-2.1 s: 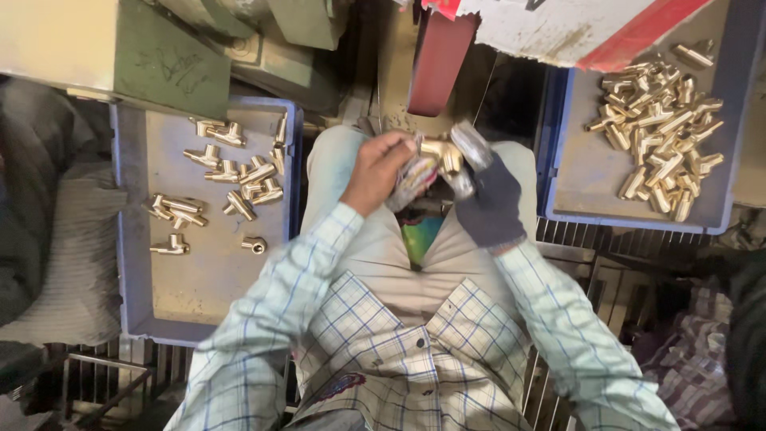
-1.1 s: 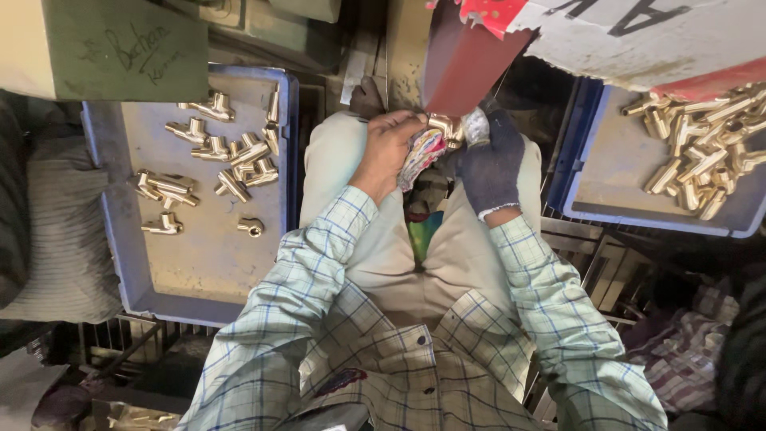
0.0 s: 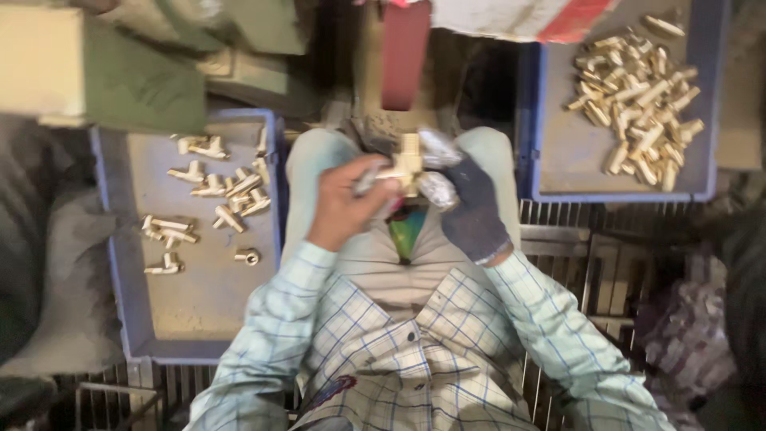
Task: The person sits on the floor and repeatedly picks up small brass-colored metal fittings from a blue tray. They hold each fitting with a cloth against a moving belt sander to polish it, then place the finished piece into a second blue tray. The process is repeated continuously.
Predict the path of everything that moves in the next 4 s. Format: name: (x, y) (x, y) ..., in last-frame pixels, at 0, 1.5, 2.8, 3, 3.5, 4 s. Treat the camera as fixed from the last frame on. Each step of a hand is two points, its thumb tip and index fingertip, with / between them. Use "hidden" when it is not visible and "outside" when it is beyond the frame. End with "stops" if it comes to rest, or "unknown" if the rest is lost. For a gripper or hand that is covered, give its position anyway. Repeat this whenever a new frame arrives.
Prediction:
brass tee fitting: (408, 165) (253, 215) stops
brass tee fitting: hidden (555, 175) (398, 176) (400, 143) (390, 126) (396, 125)
crumpled multicolored cloth: (378, 186) (222, 213) (378, 205) (379, 176) (381, 155) (378, 153)
left hand: (394, 185)/(385, 165) (202, 211)/(214, 187) (369, 177)/(376, 174) (377, 145)/(381, 149) (375, 124)/(383, 130) (371, 123)/(381, 127)
right hand: (425, 175)/(428, 138) (548, 178)/(567, 168) (404, 190)/(406, 155) (408, 150)/(407, 122) (408, 123)/(408, 108) (415, 131)/(410, 138)

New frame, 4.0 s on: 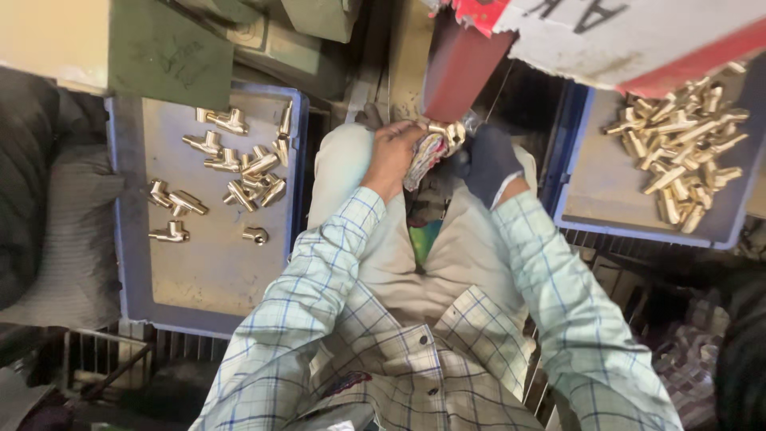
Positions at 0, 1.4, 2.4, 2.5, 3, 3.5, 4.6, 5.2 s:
brass tee fitting: (448, 133) (449, 133) (461, 163) (465, 177) (468, 214) (294, 144) (266, 164) (266, 164)
brass tee fitting: hidden hidden hidden hidden hidden hidden (595, 192) (598, 225)
crumpled multicolored cloth: (424, 159) (427, 163) (428, 200) (428, 220) (433, 243) (297, 178) (279, 191) (372, 187)
left hand: (423, 127)/(432, 132) (428, 129)/(432, 135) (433, 171)/(434, 163) (429, 195)/(431, 183) (431, 215)/(437, 200) (287, 153)/(290, 155) (260, 168)/(266, 174) (352, 175)/(374, 159)
right hand: (466, 142)/(459, 148) (448, 158)/(466, 130) (489, 154)/(468, 151) (479, 199)/(481, 164) (483, 233)/(489, 208) (584, 154)/(607, 133) (592, 189)/(608, 191) (642, 236)/(599, 203)

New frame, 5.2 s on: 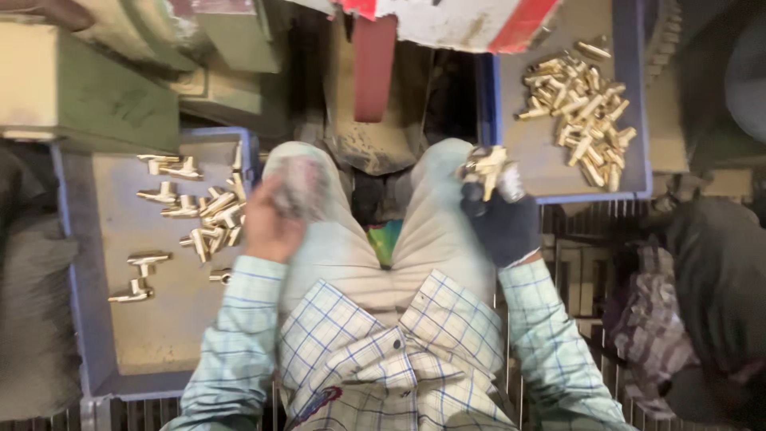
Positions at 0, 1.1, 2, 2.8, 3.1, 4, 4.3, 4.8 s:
brass tee fitting: (487, 169) (369, 133) (372, 139) (373, 135) (369, 136) (368, 126) (382, 152) (391, 196)
crumpled multicolored cloth: (299, 188) (353, 159) (347, 167) (354, 161) (350, 160) (350, 152) (353, 189) (349, 200)
left hand: (277, 179)/(296, 163) (348, 131)/(355, 135) (345, 136)/(349, 139) (348, 128)/(355, 132) (344, 129)/(352, 133) (342, 123)/(350, 125) (349, 163)/(347, 154) (372, 205)/(360, 179)
right hand: (519, 167)/(484, 152) (377, 131)/(377, 117) (379, 118)/(374, 138) (377, 137)/(379, 111) (371, 136)/(370, 117) (380, 137)/(379, 141) (382, 159)/(381, 136) (398, 197)/(391, 172)

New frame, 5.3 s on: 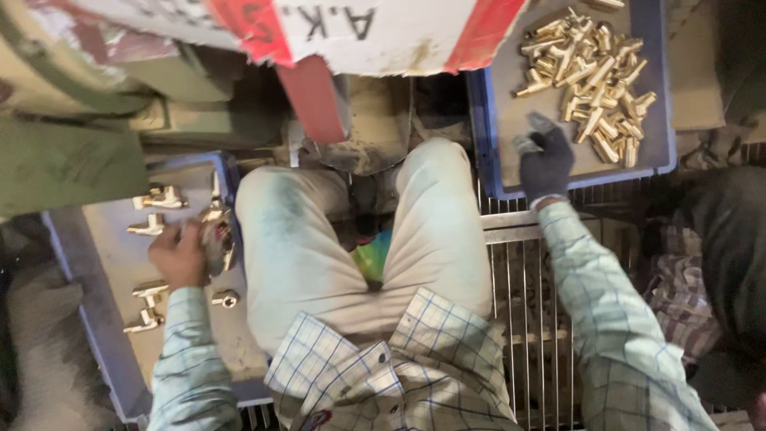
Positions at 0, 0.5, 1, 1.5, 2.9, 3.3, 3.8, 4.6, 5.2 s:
brass tee fitting: (215, 215) (211, 209) (208, 203) (204, 197) stops
brass tee fitting: hidden hidden (530, 162) (410, 217) (351, 158) (356, 155) (354, 237) (350, 154) (346, 158)
crumpled multicolored cloth: (217, 245) (198, 282) (187, 239) (344, 248) (341, 186) (341, 186) (332, 258) (342, 192) (337, 188)
left hand: (195, 224)/(194, 231) (177, 254)/(184, 262) (161, 238)/(172, 218) (317, 227)/(335, 214) (331, 155)/(340, 155) (330, 157)/(338, 159) (336, 237)/(332, 213) (327, 159)/(335, 159) (327, 156)/(337, 159)
right hand: (517, 141)/(532, 120) (558, 124)/(583, 116) (531, 155)/(535, 143) (414, 232)/(406, 196) (359, 150)/(359, 141) (379, 168)/(375, 166) (364, 245)/(355, 209) (355, 163)/(356, 146) (367, 152)/(360, 151)

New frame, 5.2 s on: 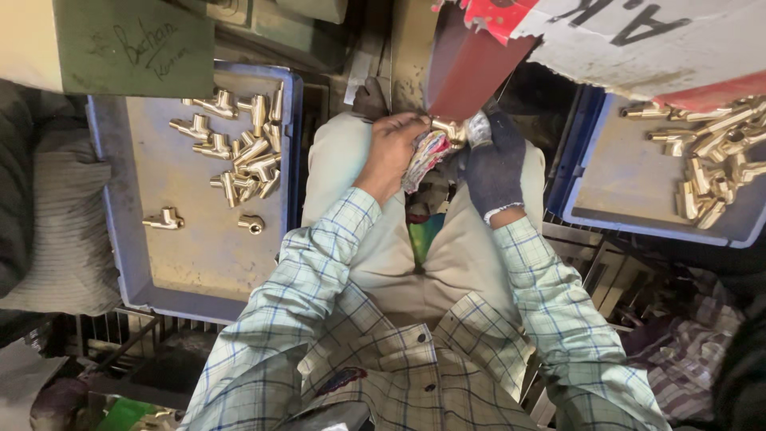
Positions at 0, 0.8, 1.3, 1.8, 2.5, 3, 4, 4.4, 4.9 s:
brass tee fitting: (448, 129) (461, 184) (482, 235) (479, 212) (238, 175) hidden hidden hidden hidden
brass tee fitting: hidden hidden hidden hidden hidden hidden hidden (680, 190) (633, 197)
brass tee fitting: hidden hidden hidden hidden hidden hidden (694, 166) (669, 169) (638, 172)
crumpled multicolored cloth: (425, 158) (423, 244) (437, 290) (391, 228) (253, 190) (242, 175) (290, 147) (287, 140) (294, 144)
left hand: (426, 121)/(435, 126) (423, 217)/(421, 201) (439, 258)/(440, 240) (374, 198)/(397, 193) (223, 179)/(237, 164) (219, 163)/(232, 144) (267, 131)/(286, 117) (264, 124)/(286, 113) (269, 129)/(290, 117)
right hand: (475, 131)/(468, 127) (473, 256)/(478, 190) (503, 271)/(510, 254) (479, 257)/(477, 215) (583, 202)/(603, 179) (667, 202)/(691, 200) (680, 175)/(742, 163) (675, 157)/(733, 161) (650, 169)/(664, 169)

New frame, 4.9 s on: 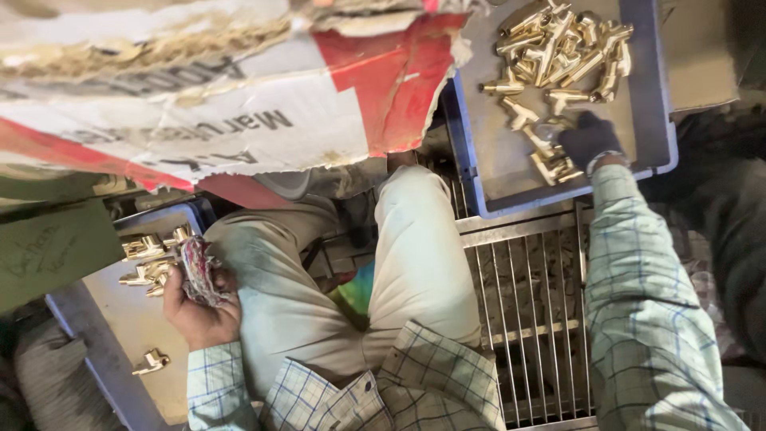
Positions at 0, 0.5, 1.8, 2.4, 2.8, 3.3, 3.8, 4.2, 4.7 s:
brass tee fitting: hidden hidden (491, 215) (318, 327) (322, 254) (316, 204) (324, 209) (319, 207) (329, 294)
brass tee fitting: (547, 166) (516, 189) stops
brass tee fitting: (541, 141) (512, 160) stops
crumpled multicolored cloth: (200, 271) (194, 276) (276, 273) (308, 350) (316, 277) (314, 236) (315, 236) (311, 244) (315, 309)
left hand: (170, 271)/(187, 251) (166, 277)/(183, 257) (242, 269)/(265, 250) (287, 330)/(301, 304) (303, 255)/(313, 246) (298, 209)/(310, 208) (301, 206)/(312, 209) (295, 216)/(307, 213) (295, 288)/(307, 270)
right hand: (554, 132)/(573, 122) (549, 114)/(553, 106) (509, 207)/(490, 181) (318, 350)/(305, 315) (327, 274)/(318, 246) (327, 210)/(321, 195) (336, 195)/(337, 193) (334, 192)/(328, 208) (342, 305)/(317, 280)

